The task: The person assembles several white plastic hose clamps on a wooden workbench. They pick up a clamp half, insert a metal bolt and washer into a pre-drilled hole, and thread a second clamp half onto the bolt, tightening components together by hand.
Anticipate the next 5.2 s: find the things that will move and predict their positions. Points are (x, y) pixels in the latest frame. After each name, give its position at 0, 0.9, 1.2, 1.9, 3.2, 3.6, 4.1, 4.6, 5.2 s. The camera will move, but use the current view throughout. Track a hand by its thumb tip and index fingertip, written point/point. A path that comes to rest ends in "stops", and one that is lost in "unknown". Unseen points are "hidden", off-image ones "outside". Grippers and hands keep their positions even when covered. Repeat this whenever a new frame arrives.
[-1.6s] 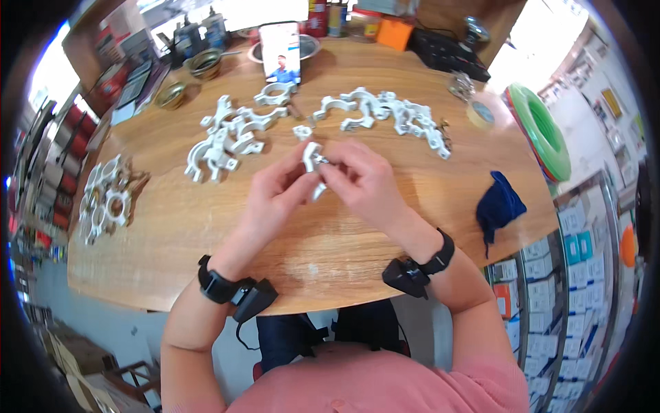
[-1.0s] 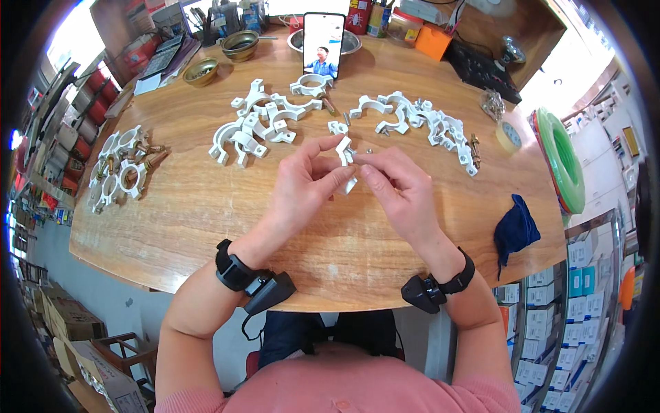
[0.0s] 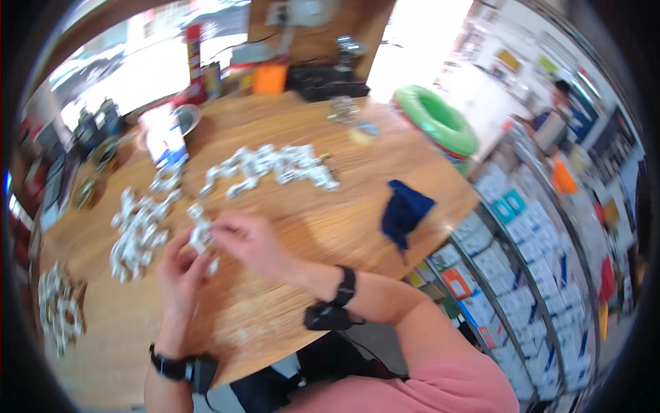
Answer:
white plastic clamp half with bolts: (202, 245) (212, 246) (209, 244) (211, 248) (200, 244) (184, 265) (202, 265) (201, 272) (172, 262)
small metal nut: (211, 237) (216, 238) (213, 237) (215, 238) (218, 244) (229, 264) (225, 265) stops
small metal nut: hidden hidden hidden hidden hidden (183, 288) (203, 290) (208, 295) (193, 259)
left hand: (208, 253)/(194, 233) (216, 253)/(206, 235) (215, 250)/(203, 232) (216, 251)/(204, 234) (200, 243)/(192, 230) (184, 236)/(193, 242) (194, 244)/(211, 226) (197, 247)/(211, 233) (150, 230)/(158, 228)
right hand: (216, 234)/(213, 235) (220, 238)/(218, 237) (219, 233)/(215, 240) (217, 234)/(214, 240) (222, 238)/(221, 232) (231, 269)/(230, 264) (219, 226)/(214, 241) (218, 231)/(213, 244) (218, 245)/(226, 246)

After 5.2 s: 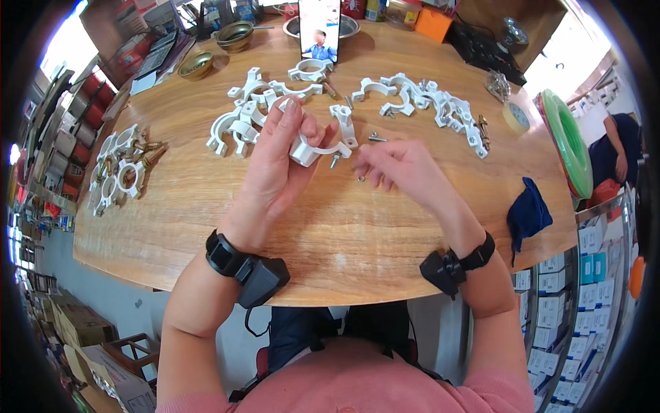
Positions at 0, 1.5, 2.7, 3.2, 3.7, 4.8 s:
white plastic clamp half with bolts: (306, 151) (354, 146) (349, 147) (355, 153) stops
small metal nut: (336, 158) (367, 134) (361, 137) (369, 146) (362, 141) (362, 146)
left hand: (295, 104)/(304, 106) (357, 155)/(355, 118) (352, 154)/(348, 119) (357, 159)/(355, 124) stops
right hand: (362, 156)/(364, 162) (391, 139)/(378, 132) (389, 141)/(376, 137) (381, 132)/(367, 143) (395, 124)/(374, 130) (369, 141)/(359, 148)

